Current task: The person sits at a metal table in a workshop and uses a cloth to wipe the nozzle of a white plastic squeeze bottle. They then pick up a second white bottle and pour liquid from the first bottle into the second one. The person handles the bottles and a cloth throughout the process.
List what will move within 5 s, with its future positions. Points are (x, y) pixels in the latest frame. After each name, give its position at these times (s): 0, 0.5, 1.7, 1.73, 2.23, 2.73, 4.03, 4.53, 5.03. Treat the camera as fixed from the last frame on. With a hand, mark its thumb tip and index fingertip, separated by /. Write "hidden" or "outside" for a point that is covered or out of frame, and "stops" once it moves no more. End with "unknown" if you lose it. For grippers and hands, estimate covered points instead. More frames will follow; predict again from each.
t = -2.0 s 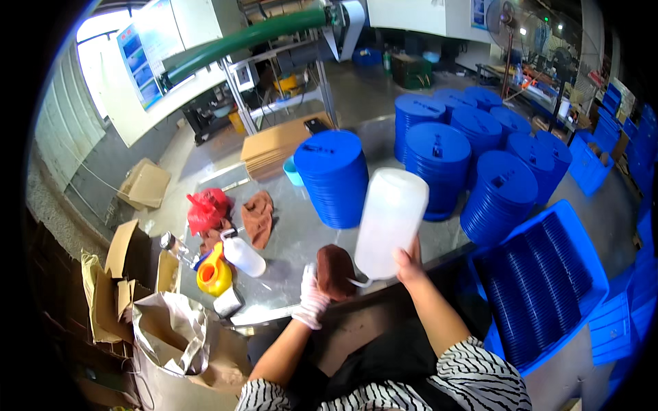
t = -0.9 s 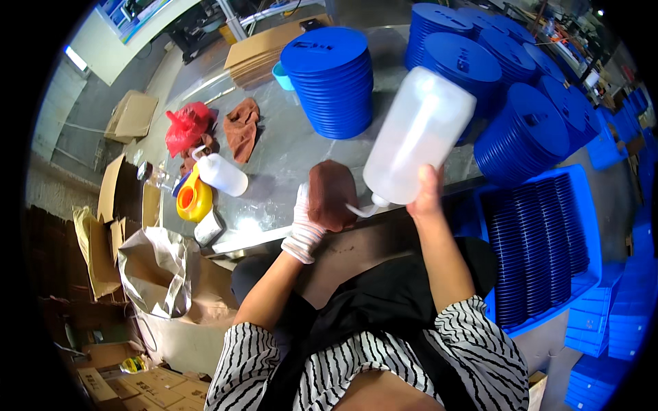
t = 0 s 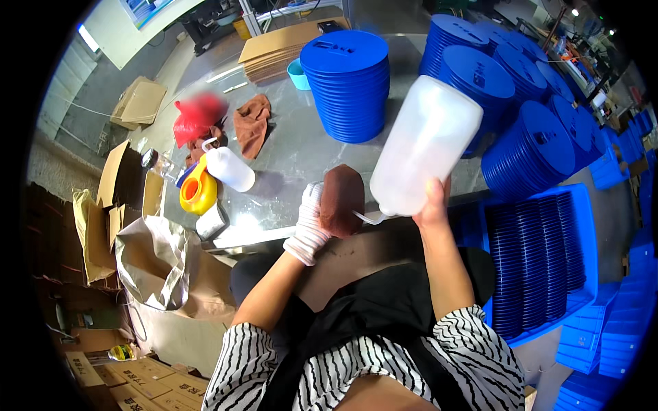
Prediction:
large white squeeze bottle: (425, 147) (397, 140) (402, 147) (409, 149) (403, 148) (421, 142) (435, 145) (416, 139) (386, 172)
brown bundled cloth pad: (341, 200) (334, 199) (335, 194) (336, 199) (334, 191) (334, 193) (338, 203) (335, 202) (288, 201)
left hand: (347, 210)/(344, 186) (342, 211)/(341, 187) (339, 204)/(334, 189) (339, 205)/(334, 190) (344, 203)/(338, 186) (345, 206)/(339, 179) (341, 212)/(332, 183) (337, 200)/(329, 180) (256, 188)/(264, 173)
right hand: (426, 177)/(426, 136) (410, 165)/(415, 132) (411, 186)/(415, 137) (410, 181)/(415, 136) (404, 188)/(412, 138) (417, 182)/(426, 132) (431, 176)/(435, 135) (430, 155)/(422, 133) (418, 166)/(381, 160)

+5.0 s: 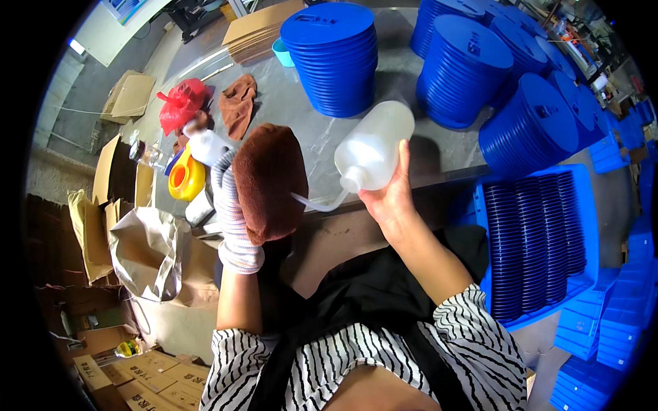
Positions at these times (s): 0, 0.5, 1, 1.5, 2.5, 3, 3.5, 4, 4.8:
large white squeeze bottle: (374, 147) (334, 159) (339, 136) (347, 138) stops
brown bundled cloth pad: (269, 182) (330, 120) (353, 59) (329, 53) (259, 115) (268, 129) (273, 136) (257, 138) (257, 138)
small white squeeze bottle: (209, 147) (209, 147) (209, 147) (209, 147) (209, 147) (209, 147) (209, 147) (217, 154) (287, 185)
small bottle's nozzle cap with tube: (191, 126) (191, 126) (191, 126) (191, 126) (191, 126) (191, 126) (191, 126) (198, 133) (275, 167)
left hand: (237, 170)/(246, 154) (262, 101)/(288, 66) (314, 32)/(336, 26) (312, 30)/(322, 22) (271, 121)/(264, 98) (272, 138)/(264, 118) (268, 149)/(260, 118) (213, 135)/(200, 132) (286, 187)/(270, 138)
right hand: (408, 140)/(370, 135) (371, 149)/(330, 141) (367, 142)/(313, 139) (401, 145)/(365, 155) (412, 131)/(394, 136) (408, 130)/(390, 135) (409, 129)/(391, 134) (385, 141)/(372, 141) (284, 212)/(290, 156)

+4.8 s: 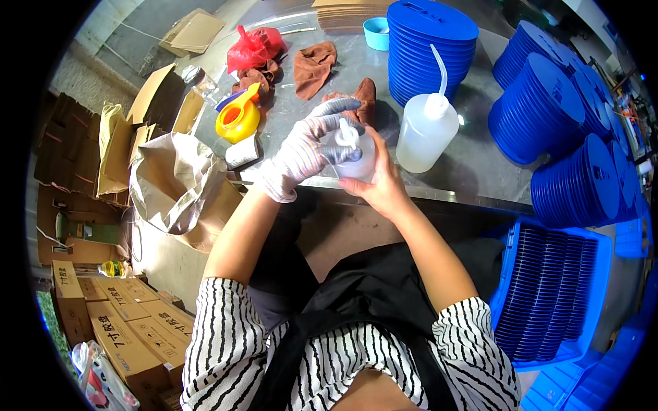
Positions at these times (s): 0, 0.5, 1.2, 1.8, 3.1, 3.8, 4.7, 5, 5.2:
small bottle's nozzle cap with tube: (347, 136) (354, 131) (356, 129) (355, 130) (356, 127) (354, 127) (298, 108) (287, 109) (280, 108)
left hand: (354, 158)/(353, 105) (362, 149)/(361, 122) (374, 153)/(361, 102) (361, 152)/(356, 107) (360, 141)/(350, 104) (351, 147)/(354, 107) (322, 129)/(290, 65) (309, 131)/(279, 72) (306, 133)/(280, 88)
right hand: (340, 183)/(366, 130) (343, 175)/(368, 122) (337, 166)/(368, 121) (341, 173)/(370, 123) stops

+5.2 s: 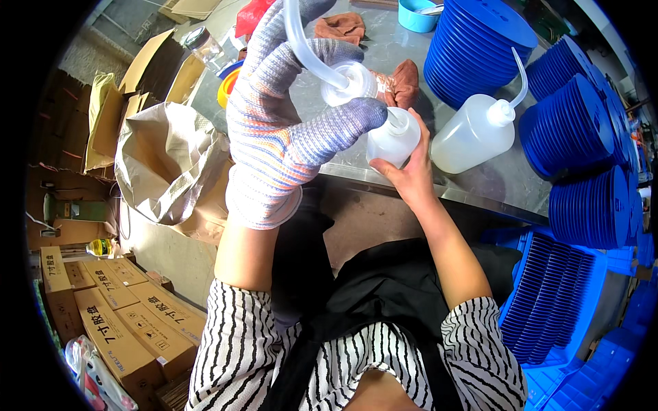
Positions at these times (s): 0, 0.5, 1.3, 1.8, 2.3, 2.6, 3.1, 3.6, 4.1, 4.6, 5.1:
large white squeeze bottle: (473, 134) (473, 134) (473, 134) (473, 134) (473, 134) (473, 134) (473, 134) (473, 134) (470, 129) (463, 188) (446, 224)
small white squeeze bottle: (393, 139) (392, 138) (395, 140) (389, 139) (388, 140) (388, 140) (388, 140) (388, 140) (381, 137) (392, 120) (399, 130)
small bottle's nozzle cap with tube: (349, 85) (340, 86) (361, 92) (311, 76) (250, 34) (322, 67) (333, 77) (331, 86) stops
left hand: (383, 129)/(354, 57) (372, 124)/(339, 59) (386, 126)/(367, 39) (338, 98)/(307, 38) (272, 28)/(262, 21) (330, 65)/(318, 47) (328, 88)/(342, 69) (341, 128)/(333, 65) (378, 171)/(359, 93) (397, 112)/(384, 92) (397, 158)/(396, 97)
right hand: (368, 163)/(413, 111) (368, 164)/(411, 110) (366, 164)/(412, 110) (366, 169)/(413, 111) (390, 203)/(430, 137) (394, 230)/(421, 169) (405, 238)/(426, 186) (482, 185)/(514, 158) (437, 143)/(491, 119) (439, 213)/(487, 159) (431, 242)/(466, 184)

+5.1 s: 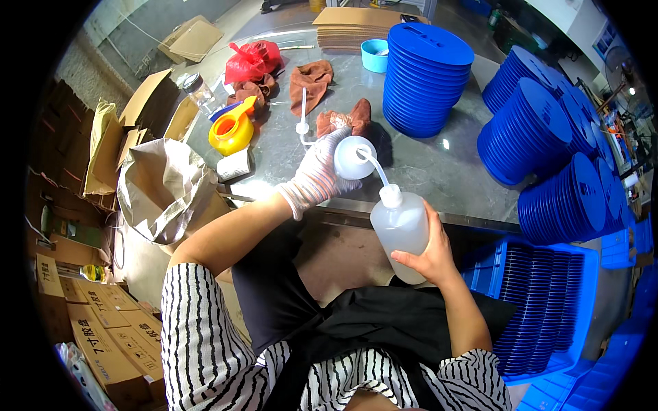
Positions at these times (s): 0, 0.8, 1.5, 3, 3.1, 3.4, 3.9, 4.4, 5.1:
large white squeeze bottle: (403, 236) (385, 249) (385, 251) (395, 228) (396, 228) stops
left hand: (357, 184)/(352, 131) (350, 185)/(347, 138) (351, 190)/(349, 137) (395, 248)/(415, 206) (399, 248)/(416, 205) (417, 248)/(423, 207) (412, 242)/(427, 208) stops
right hand: (393, 256)/(422, 200) (377, 258)/(398, 212) (382, 252)/(392, 216) (390, 215)/(410, 186) (390, 215)/(410, 186) (389, 216)/(414, 185) (388, 219)/(417, 183) (382, 217)/(417, 182) (381, 217)/(419, 182)

